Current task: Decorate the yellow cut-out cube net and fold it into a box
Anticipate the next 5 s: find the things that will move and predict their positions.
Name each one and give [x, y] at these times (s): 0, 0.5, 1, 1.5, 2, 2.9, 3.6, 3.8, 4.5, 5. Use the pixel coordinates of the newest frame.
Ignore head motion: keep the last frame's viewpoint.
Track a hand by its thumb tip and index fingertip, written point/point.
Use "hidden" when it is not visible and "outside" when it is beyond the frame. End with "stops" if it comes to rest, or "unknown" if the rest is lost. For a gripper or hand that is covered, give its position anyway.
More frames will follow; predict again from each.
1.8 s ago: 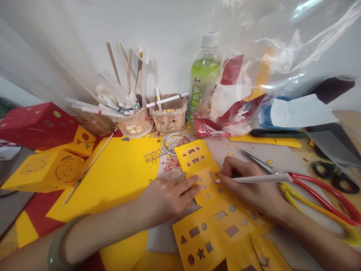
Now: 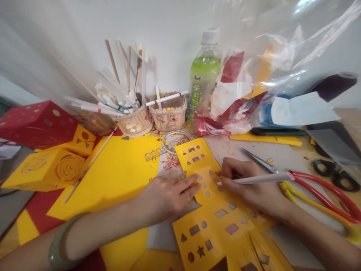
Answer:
white marker with pink tip: [256, 179] [255, 180] [256, 181] [256, 178] [256, 175] [256, 176] [257, 175] [256, 176] [257, 177] [261, 172]
right hand: [222, 177]/[234, 182] [222, 176]/[235, 181] [222, 175]/[233, 181] [222, 175]/[233, 180] [222, 173]/[235, 178] [221, 174]/[233, 180] [223, 174]/[236, 179] [223, 174]/[235, 179] [222, 175]/[235, 180] [222, 163]/[231, 172]

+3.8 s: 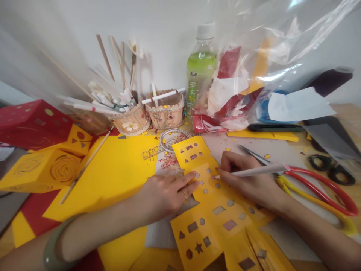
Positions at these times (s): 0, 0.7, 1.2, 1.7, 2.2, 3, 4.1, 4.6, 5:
white marker with pink tip: [254, 172] [255, 173] [258, 167] [243, 155] [229, 170] [230, 171] stops
left hand: [187, 190]/[197, 182] [186, 190]/[197, 183] [186, 189]/[194, 180] [186, 188]/[192, 178] stops
right hand: [220, 171]/[233, 176] [220, 172]/[232, 177] [219, 160]/[229, 168] [207, 156]/[220, 159] [200, 170]/[214, 173] [201, 170]/[213, 174] [201, 168]/[214, 173] [202, 170]/[216, 173] [203, 172]/[215, 175]

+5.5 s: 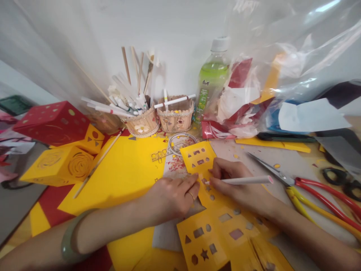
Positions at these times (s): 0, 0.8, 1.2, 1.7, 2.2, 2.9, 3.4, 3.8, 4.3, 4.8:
white marker with pink tip: [240, 181] [240, 179] [240, 178] [242, 177] [279, 157] [231, 170] stops
left hand: [193, 191]/[199, 183] [194, 192]/[199, 183] [194, 191]/[199, 182] [193, 191]/[200, 182] [197, 193]/[200, 187] [187, 184]/[193, 176] stops
right hand: [211, 177]/[223, 182] [212, 175]/[223, 180] [212, 175]/[224, 181] [213, 173]/[226, 178] [231, 146]/[242, 155] [208, 166]/[217, 170] stops

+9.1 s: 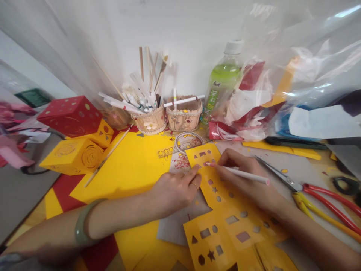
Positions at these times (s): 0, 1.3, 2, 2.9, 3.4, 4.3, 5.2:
white marker with pink tip: [238, 172] [268, 162] [244, 155] [242, 157] [243, 157] [244, 157] [261, 155]
left hand: [193, 182]/[198, 176] [193, 169]/[201, 166] [188, 165]/[194, 160] [188, 166]/[195, 162] [188, 167]/[195, 162] [188, 166]/[195, 162] [179, 167]/[187, 149]
right hand: [216, 165]/[223, 172] [236, 151]/[241, 153] [229, 151]/[227, 156] [228, 153]/[228, 160] [229, 152]/[229, 160] [227, 153]/[228, 161] [244, 144]/[242, 155]

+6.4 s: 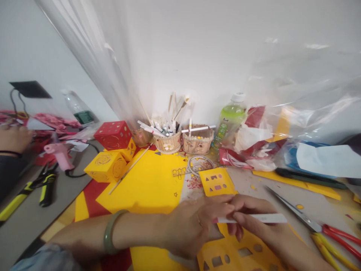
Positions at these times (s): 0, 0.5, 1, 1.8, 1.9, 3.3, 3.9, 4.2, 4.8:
white marker with pink tip: [251, 219] [259, 259] [259, 229] hidden hidden hidden hidden hidden hidden
white marker with dark green tip: hidden hidden hidden hidden hidden [254, 185] [275, 200] [272, 208] [265, 183]
right hand: [227, 213]/[225, 225] [221, 264]/[206, 265] [239, 235]/[221, 227] [230, 197]/[227, 196] [230, 197]/[227, 197] [241, 192]/[237, 191] [254, 181]/[247, 197] [241, 189]/[236, 206] [244, 172]/[251, 182]

